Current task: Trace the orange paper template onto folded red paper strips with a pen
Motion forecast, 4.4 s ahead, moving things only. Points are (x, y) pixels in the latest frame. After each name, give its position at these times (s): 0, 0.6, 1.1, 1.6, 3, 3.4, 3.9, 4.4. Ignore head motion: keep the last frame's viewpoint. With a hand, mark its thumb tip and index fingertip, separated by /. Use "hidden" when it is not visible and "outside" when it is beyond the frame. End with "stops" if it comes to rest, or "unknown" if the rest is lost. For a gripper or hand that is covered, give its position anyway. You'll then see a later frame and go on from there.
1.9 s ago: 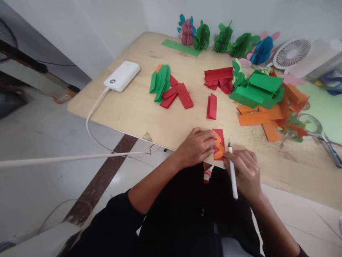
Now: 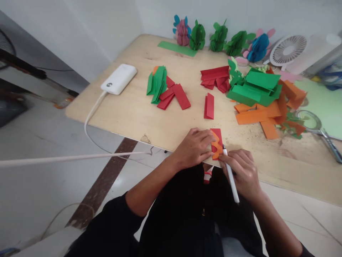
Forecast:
white pen: (231, 175) (231, 176) (231, 176) (230, 175) (253, 173) (248, 172) stops

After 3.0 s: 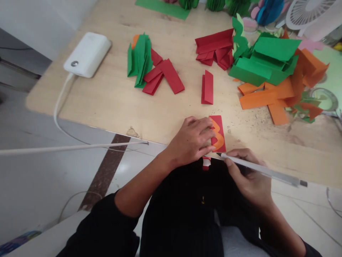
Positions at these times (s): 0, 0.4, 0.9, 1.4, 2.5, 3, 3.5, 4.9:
white pen: (262, 168) (256, 168) (253, 168) (254, 168) (260, 165) (270, 165) (251, 167) (252, 170)
right hand: (227, 159)/(227, 158) (223, 156)/(223, 158) (221, 156)/(222, 158) (222, 157)/(223, 158) (226, 153)/(228, 154) (233, 153)/(234, 152) (229, 151)/(225, 145) (223, 157)/(223, 159)

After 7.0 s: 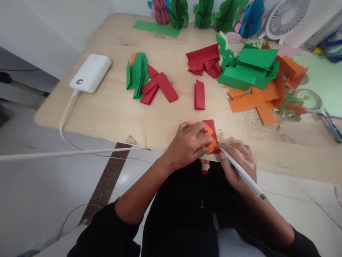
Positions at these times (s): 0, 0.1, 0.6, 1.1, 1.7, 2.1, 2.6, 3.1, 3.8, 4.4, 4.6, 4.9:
white pen: (240, 170) (239, 171) (250, 169) (246, 166) (246, 166) (246, 165) (249, 163) (251, 162) (250, 162) (248, 163) stops
right hand: (221, 154)/(217, 147) (221, 154)/(217, 147) (222, 156)/(218, 154) (218, 155)/(217, 158) (219, 155)/(218, 158) (219, 154)/(218, 158) (221, 152)/(221, 156) (223, 150)/(223, 154) (224, 149)/(224, 152) (223, 148)/(224, 151) stops

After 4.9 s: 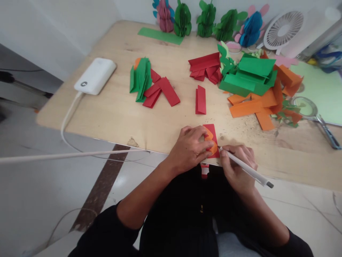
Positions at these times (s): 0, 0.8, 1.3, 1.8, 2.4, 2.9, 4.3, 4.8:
white pen: (245, 166) (243, 164) (246, 162) (244, 161) (242, 156) (241, 154) (242, 153) (243, 150)
right hand: (223, 152)/(223, 154) (221, 148)/(221, 151) (223, 147)/(223, 150) (221, 147)/(221, 149) (219, 144)/(218, 146) stops

